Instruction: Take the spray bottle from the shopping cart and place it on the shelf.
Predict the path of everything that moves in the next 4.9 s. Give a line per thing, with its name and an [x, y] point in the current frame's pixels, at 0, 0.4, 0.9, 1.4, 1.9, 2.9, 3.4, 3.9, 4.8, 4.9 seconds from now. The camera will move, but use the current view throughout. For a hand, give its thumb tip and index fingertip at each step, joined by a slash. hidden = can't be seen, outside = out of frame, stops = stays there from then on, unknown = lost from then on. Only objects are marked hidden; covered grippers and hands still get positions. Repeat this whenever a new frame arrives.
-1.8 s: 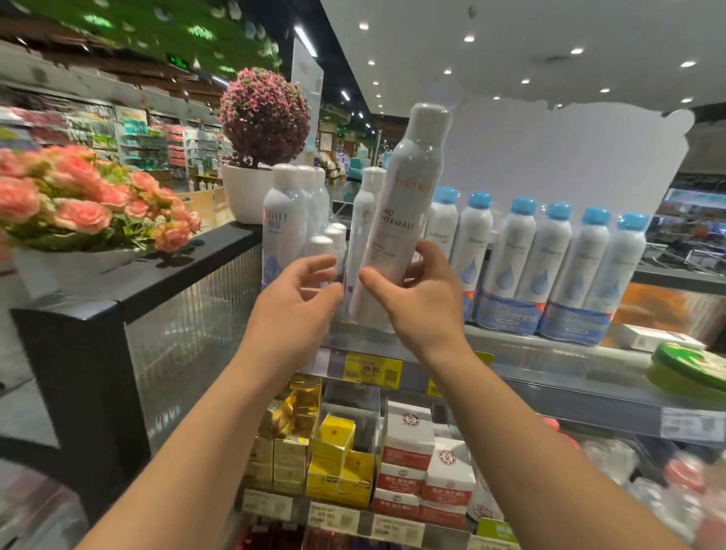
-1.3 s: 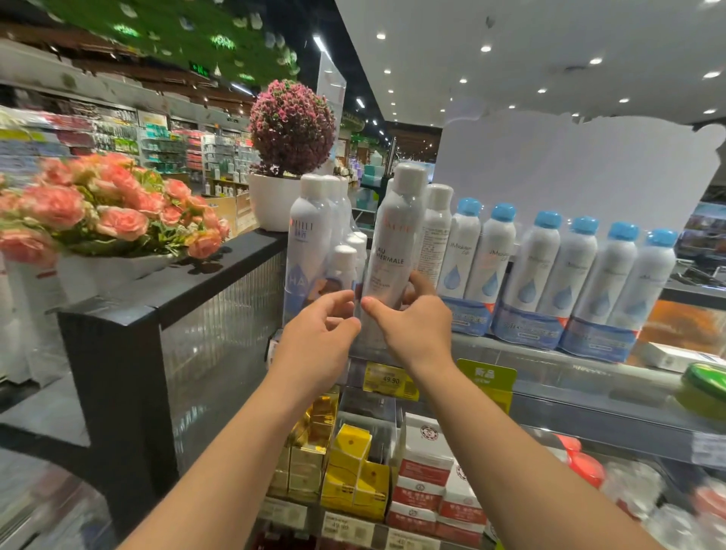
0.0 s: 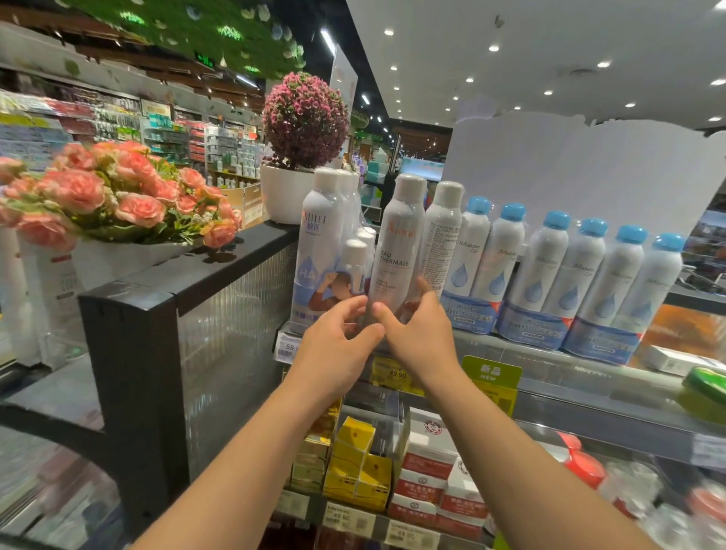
left hand: [379, 320]/[365, 287] [405, 361]/[388, 307] [540, 517]/[527, 432] outside unknown
right hand: [375, 300]/[412, 275] [429, 319]/[441, 300] [572, 481]/[561, 444] outside unknown

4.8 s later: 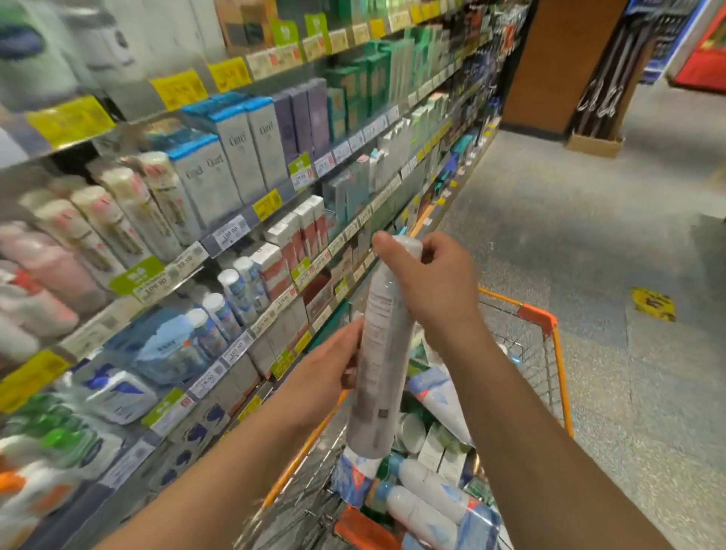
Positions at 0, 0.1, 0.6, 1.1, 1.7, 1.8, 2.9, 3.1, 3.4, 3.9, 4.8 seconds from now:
white Avène spray bottle: [383, 349] [363, 347] [85, 383] outside hidden hidden hidden hidden hidden hidden hidden
left hand: [359, 321]/[391, 321] [329, 318]/[369, 331] [65, 369]/[161, 323] unknown
right hand: [375, 232]/[412, 263] [336, 217]/[370, 258] outside/[19, 207] outside unknown

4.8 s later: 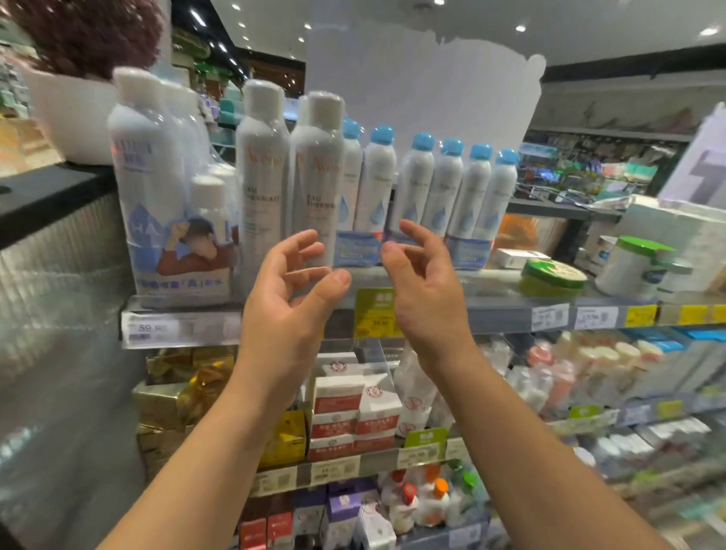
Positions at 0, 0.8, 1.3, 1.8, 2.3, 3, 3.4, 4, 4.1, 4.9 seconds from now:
blue-capped JMsolution spray twin pack: hidden hidden outside outside outside outside outside outside outside [694, 490]
left hand: [345, 273]/[320, 231] outside/[702, 499] outside outside outside outside outside outside outside [710, 477]/[644, 411]
right hand: [386, 243]/[398, 221] outside outside outside outside outside outside outside outside outside/[683, 460]

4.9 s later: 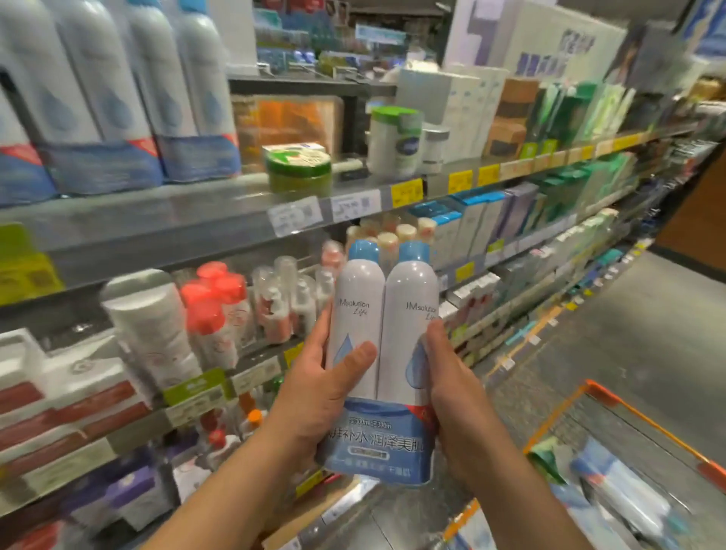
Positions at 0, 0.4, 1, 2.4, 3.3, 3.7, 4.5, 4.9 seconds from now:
blue-capped JMsolution spray twin pack: [382, 361] [235, 309] outside outside outside outside outside outside
left hand: [381, 348]/[352, 296] [229, 288]/[182, 225] outside outside outside outside outside [191, 199]/[195, 125]
right hand: [429, 325]/[391, 331] [261, 303]/[260, 285] outside/[27, 171] outside outside outside [49, 125]/[60, 118] [302, 180]/[289, 179]

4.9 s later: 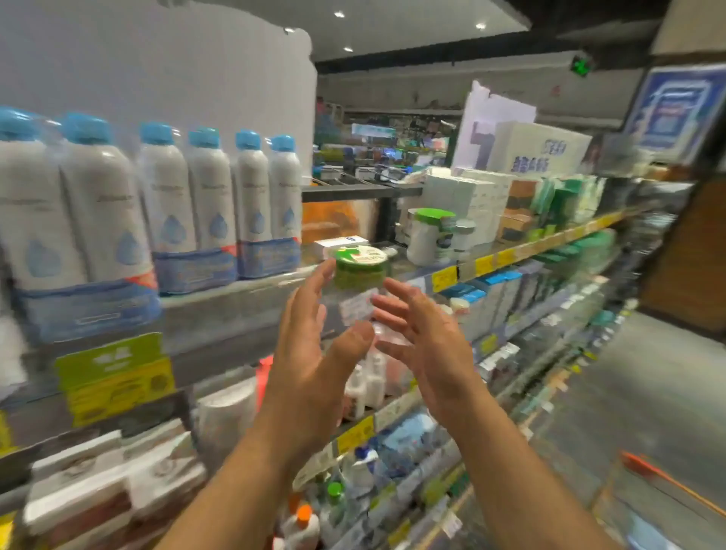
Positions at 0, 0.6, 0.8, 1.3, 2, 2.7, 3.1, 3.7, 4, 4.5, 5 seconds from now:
blue-capped JMsolution spray twin pack: hidden outside outside outside outside outside outside outside outside [561, 455] [412, 363]
left hand: [370, 326]/[340, 257] [652, 483]/[603, 432] [706, 549]/[658, 506] outside outside outside outside outside/[671, 539] [666, 513]/[641, 488] [580, 465]/[517, 410] [427, 353]/[376, 330]
right hand: [410, 291]/[383, 285] [688, 510]/[662, 497] outside outside outside outside outside outside [711, 543]/[701, 526] [598, 407]/[553, 399] [438, 365]/[415, 357]

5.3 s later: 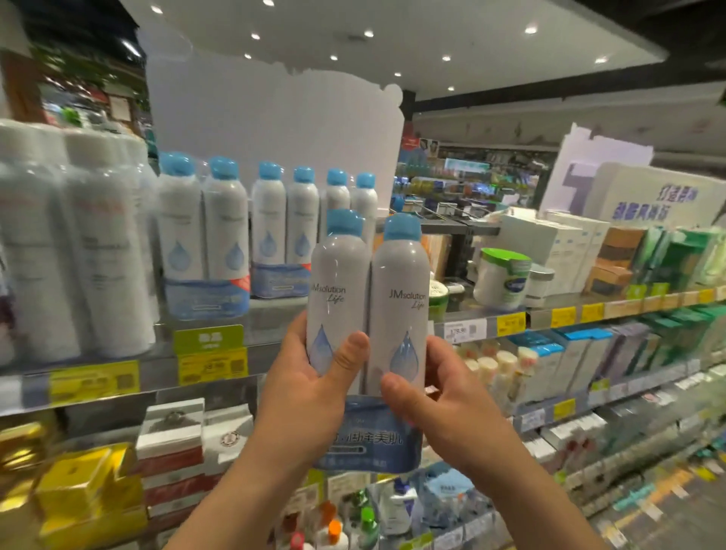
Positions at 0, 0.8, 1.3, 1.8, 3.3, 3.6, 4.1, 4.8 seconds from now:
blue-capped JMsolution spray twin pack: [366, 340] [324, 218] [301, 234] [296, 244] [282, 237] [283, 236] [283, 236] hidden
left hand: [364, 336]/[342, 304] [293, 238]/[272, 206] [281, 251]/[268, 225] [281, 261]/[253, 239] [282, 262]/[261, 233] [296, 271]/[296, 249] [407, 347]/[413, 317] [709, 530]/[702, 493]
right hand: [381, 378]/[386, 346] [324, 256]/[337, 239] [302, 259]/[313, 248] [296, 267]/[306, 254] [320, 239]/[342, 237] [358, 265]/[359, 265] [469, 342]/[459, 335] outside

